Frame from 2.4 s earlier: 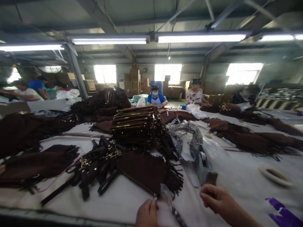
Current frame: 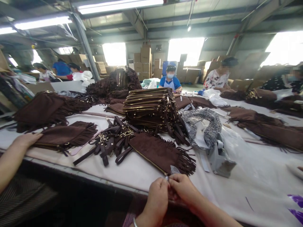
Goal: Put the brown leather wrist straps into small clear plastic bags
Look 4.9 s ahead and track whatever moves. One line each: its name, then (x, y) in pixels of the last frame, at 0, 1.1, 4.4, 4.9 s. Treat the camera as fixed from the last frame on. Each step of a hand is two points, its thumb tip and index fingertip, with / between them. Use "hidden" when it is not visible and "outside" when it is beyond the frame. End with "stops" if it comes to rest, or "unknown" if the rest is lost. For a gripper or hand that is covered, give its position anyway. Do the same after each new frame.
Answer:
brown fringed suede pouch: (160, 153) (160, 153) (164, 86) (161, 100)
right hand: (168, 181)/(170, 186) (173, 175)/(163, 181) unknown

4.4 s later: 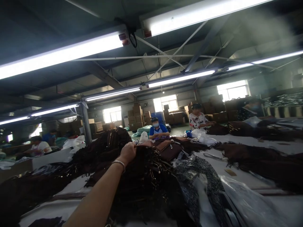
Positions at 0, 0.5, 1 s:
brown fringed suede pouch: (144, 150) (144, 166) (144, 166)
brown fringed suede pouch: hidden outside (141, 225)
left hand: (137, 148)/(136, 149) (132, 201)/(140, 193) outside

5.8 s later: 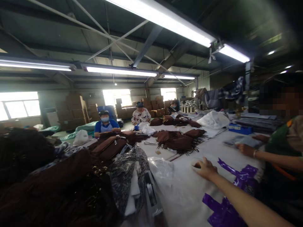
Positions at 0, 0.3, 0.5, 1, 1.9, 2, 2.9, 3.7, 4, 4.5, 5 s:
right hand: (198, 169)/(199, 166) (174, 218)/outside outside outside outside outside outside outside outside outside outside

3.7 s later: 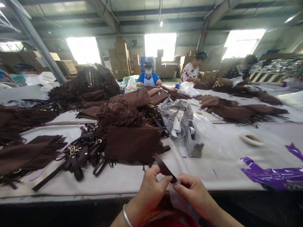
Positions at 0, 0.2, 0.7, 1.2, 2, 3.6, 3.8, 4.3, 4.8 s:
brown leather wrist strap with gold clasp: (166, 170) (167, 172) (171, 178) (175, 189) (174, 187) hidden (170, 178) (172, 190) (173, 186)
small clear plastic bag: (181, 201) (184, 203) (190, 204) (181, 198) (178, 196) hidden (170, 176) (173, 191) (175, 190)
left hand: (171, 177)/(173, 175) (174, 183)/(175, 175) (161, 158)/(161, 157) (157, 159)/(160, 162) (160, 160)/(160, 163) unknown
right hand: (174, 185)/(174, 189) (172, 187)/(174, 191) (176, 181)/(183, 193) (163, 166)/(164, 177) unknown

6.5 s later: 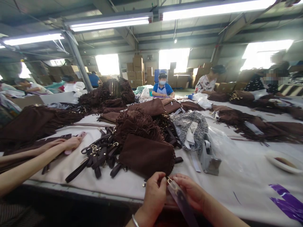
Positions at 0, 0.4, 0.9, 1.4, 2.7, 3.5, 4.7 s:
brown leather wrist strap with gold clasp: (182, 202) (182, 205) (174, 209) (172, 208) (181, 204) (184, 202) (177, 194)
small clear plastic bag: (184, 204) (183, 208) (176, 212) (169, 201) (180, 201) (182, 199) (169, 184)
left hand: (165, 178)/(167, 176) (168, 189)/(169, 193) (162, 179)/(164, 183) (163, 194)/(165, 191) (173, 180)/(180, 193) (168, 170)/(171, 171) (159, 174)/(165, 177)
right hand: (173, 180)/(172, 181) (170, 186)/(169, 182) (169, 187)/(168, 186) (170, 198)/(167, 186) (176, 200)/(178, 210) (193, 218)/outside (169, 182)/(174, 193)

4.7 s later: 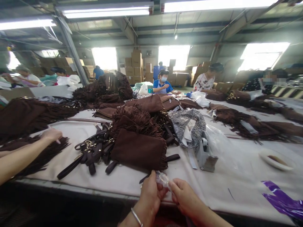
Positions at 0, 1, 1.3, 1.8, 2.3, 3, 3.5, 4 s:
brown leather wrist strap with gold clasp: (174, 192) (170, 191) (169, 196) (172, 206) (181, 217) (176, 209) (154, 209) (153, 202)
small clear plastic bag: (166, 182) (164, 182) (164, 184) (170, 200) (185, 224) (173, 201) (154, 201) (153, 196)
right hand: (166, 180)/(171, 191) (163, 182)/(167, 194) (163, 183)/(163, 192) (162, 190)/(165, 192) (166, 188)/(167, 197) (165, 184)/(167, 197) (158, 166)/(158, 177) (157, 165)/(160, 174)

